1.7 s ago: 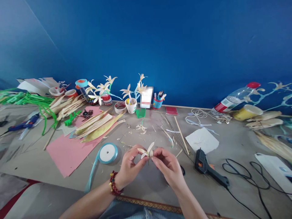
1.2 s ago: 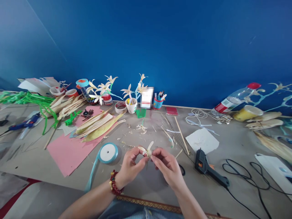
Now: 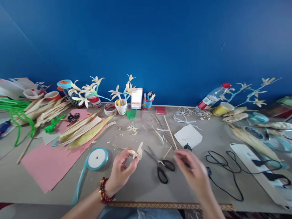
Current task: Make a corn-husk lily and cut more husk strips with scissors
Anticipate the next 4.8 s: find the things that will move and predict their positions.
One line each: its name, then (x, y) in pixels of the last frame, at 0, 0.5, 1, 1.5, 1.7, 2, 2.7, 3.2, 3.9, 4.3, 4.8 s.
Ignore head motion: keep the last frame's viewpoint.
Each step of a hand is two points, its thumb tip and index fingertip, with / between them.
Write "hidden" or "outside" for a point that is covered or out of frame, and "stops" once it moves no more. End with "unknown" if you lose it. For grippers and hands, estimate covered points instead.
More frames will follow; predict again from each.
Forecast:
black hot glue gun with orange trigger: (188, 150) (192, 161) (194, 158) (216, 156) (178, 167) (163, 169) (161, 168) stops
right hand: (176, 158)/(175, 154) (197, 167)/(194, 156) (198, 164)/(197, 159) (212, 159)/(199, 159) (177, 173)/(169, 173) (162, 175)/(159, 181) (159, 173)/(156, 181) (159, 173)/(158, 183) (158, 175)/(159, 185) stops

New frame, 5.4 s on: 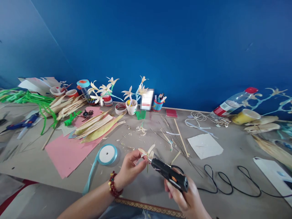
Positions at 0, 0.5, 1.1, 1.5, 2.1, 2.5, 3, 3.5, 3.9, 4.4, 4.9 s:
black hot glue gun with orange trigger: (170, 174) (176, 178) (224, 165) (212, 161) (201, 158) (206, 148) (206, 158) (202, 156) stops
left hand: (148, 159)/(147, 163) (148, 159)/(146, 163) (148, 159)/(147, 164) (147, 158)/(146, 163) (147, 159)/(146, 163) (147, 158)/(146, 163) (150, 160)/(148, 164) (150, 163)/(148, 165) (149, 166)/(148, 167) stops
right hand: (167, 182)/(168, 190) (173, 184)/(165, 186) (219, 165)/(225, 167) (211, 165)/(215, 163) (202, 163)/(205, 158) (205, 153)/(208, 149) (211, 161)/(209, 154) (155, 159)/(154, 161) (154, 165)/(154, 164) (159, 163)/(158, 165) (158, 161)/(156, 164)

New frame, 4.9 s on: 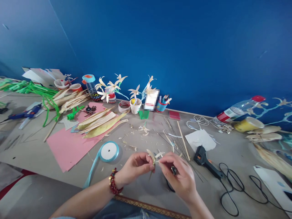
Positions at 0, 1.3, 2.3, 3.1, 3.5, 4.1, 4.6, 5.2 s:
left hand: (155, 167)/(151, 167) (154, 167)/(151, 167) (151, 161)/(151, 163) (151, 161)/(151, 163) (152, 161)/(152, 165) (151, 161)/(151, 163) (150, 160)/(151, 163) (149, 163)/(152, 164)
right hand: (162, 163)/(160, 165) (161, 163)/(163, 166) (157, 165)/(155, 167) (157, 163)/(156, 163) (155, 162)/(153, 162) (156, 161)/(153, 162) (155, 161)/(154, 161) (157, 163)/(155, 167)

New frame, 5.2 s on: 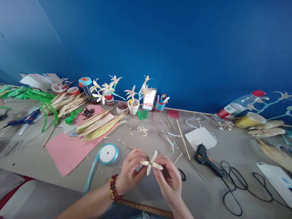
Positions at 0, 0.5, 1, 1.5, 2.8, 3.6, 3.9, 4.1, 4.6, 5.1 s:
corn-husk lily on a wire stem: (151, 164) (152, 164) (152, 164) (152, 163) (153, 163) (152, 163) (153, 163) (153, 164) (153, 165) (151, 155)
right hand: (155, 165)/(154, 168) (157, 166)/(154, 167) (157, 167)/(155, 171) (156, 166)/(154, 169) (157, 166)/(154, 169) (156, 165)/(154, 169) (156, 164)/(155, 169) (156, 164)/(155, 168) (157, 164)/(157, 166) (159, 159)/(156, 163)

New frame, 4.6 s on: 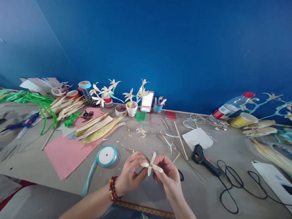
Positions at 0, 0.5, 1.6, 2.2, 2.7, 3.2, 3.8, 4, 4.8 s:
corn-husk lily on a wire stem: (151, 165) (149, 156) (148, 156) (147, 155) (144, 152) (146, 156) (147, 161) (147, 162) (151, 158)
left hand: (148, 166)/(150, 168) (150, 162)/(148, 165) (149, 161)/(147, 162) (146, 159)/(147, 163) (144, 156)/(143, 160) (145, 158)/(145, 161) (143, 162)/(147, 162) (144, 162)/(148, 163) (146, 160)/(147, 156)
right hand: (154, 164)/(155, 166) (156, 159)/(154, 163) (150, 162)/(149, 165) (150, 163)/(147, 161) (154, 167)/(149, 163) (149, 162)/(149, 161) (162, 165)/(162, 170) (159, 168)/(156, 168) (154, 163)/(151, 166)

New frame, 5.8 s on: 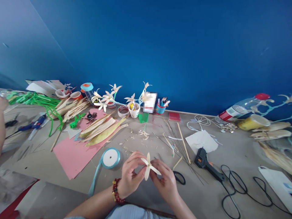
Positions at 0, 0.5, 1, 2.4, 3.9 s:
corn-husk lily on a wire stem: (149, 166) (149, 168) (150, 166) (138, 145) (143, 147)
small corn-husk strip: hidden hidden hidden (153, 151) (152, 158)
left hand: (147, 166)/(149, 168) (145, 167)/(148, 170) (148, 169)/(149, 167) (141, 152)/(141, 154) (145, 157)/(144, 158)
right hand: (152, 170)/(149, 171) (151, 171)/(150, 172) (152, 170)/(150, 173) (158, 155)/(152, 154) (158, 155)/(159, 161)

